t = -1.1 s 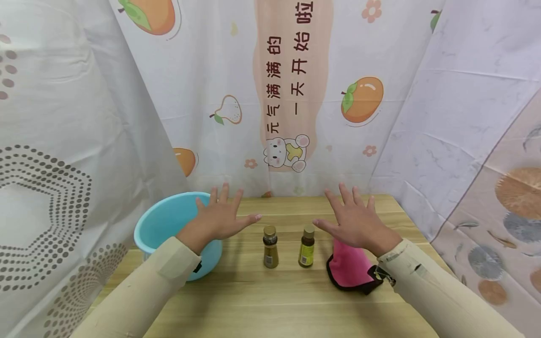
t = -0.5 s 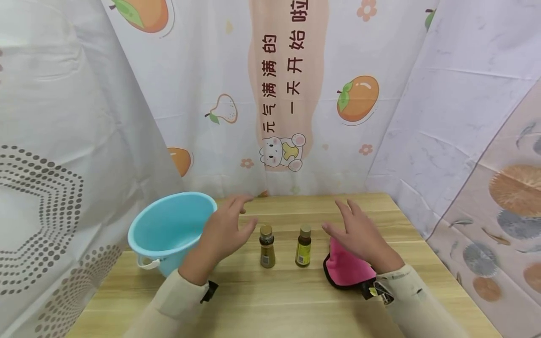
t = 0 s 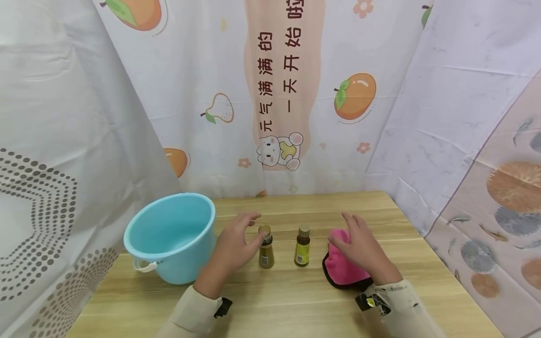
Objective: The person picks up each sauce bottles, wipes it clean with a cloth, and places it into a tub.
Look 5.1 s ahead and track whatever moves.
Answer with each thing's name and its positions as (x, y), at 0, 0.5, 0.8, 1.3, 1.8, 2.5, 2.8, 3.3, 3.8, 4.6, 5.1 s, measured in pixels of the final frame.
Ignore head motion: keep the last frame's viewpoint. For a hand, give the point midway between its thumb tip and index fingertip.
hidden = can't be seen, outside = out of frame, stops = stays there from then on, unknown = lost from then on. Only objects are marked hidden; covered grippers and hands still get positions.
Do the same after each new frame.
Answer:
brown sauce bottle with gold cap: (266, 249) (266, 249) (266, 249) (266, 249) (264, 250) (264, 254) (264, 255) (263, 259) stops
pink cloth with black trim: (343, 260) (343, 260) (341, 258) (336, 257) (338, 255) (336, 250) (334, 249) (311, 258) (286, 261) (278, 268) (278, 267)
left hand: (261, 226) (265, 231) (266, 233) (267, 236) (267, 237) (265, 240) (265, 241) (264, 245) stops
right hand: (336, 225) (340, 236) (337, 245) (333, 250) (339, 248) (339, 239) (337, 239) (313, 253) (286, 256) (271, 255) (275, 255)

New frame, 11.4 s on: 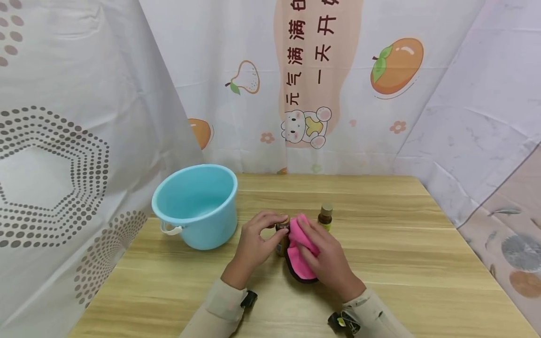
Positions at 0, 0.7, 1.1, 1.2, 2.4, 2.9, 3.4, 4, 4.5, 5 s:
pink cloth with black trim: (299, 249) (299, 257) (301, 258) (300, 258) (301, 251) (301, 254) (301, 259) (301, 255) stops

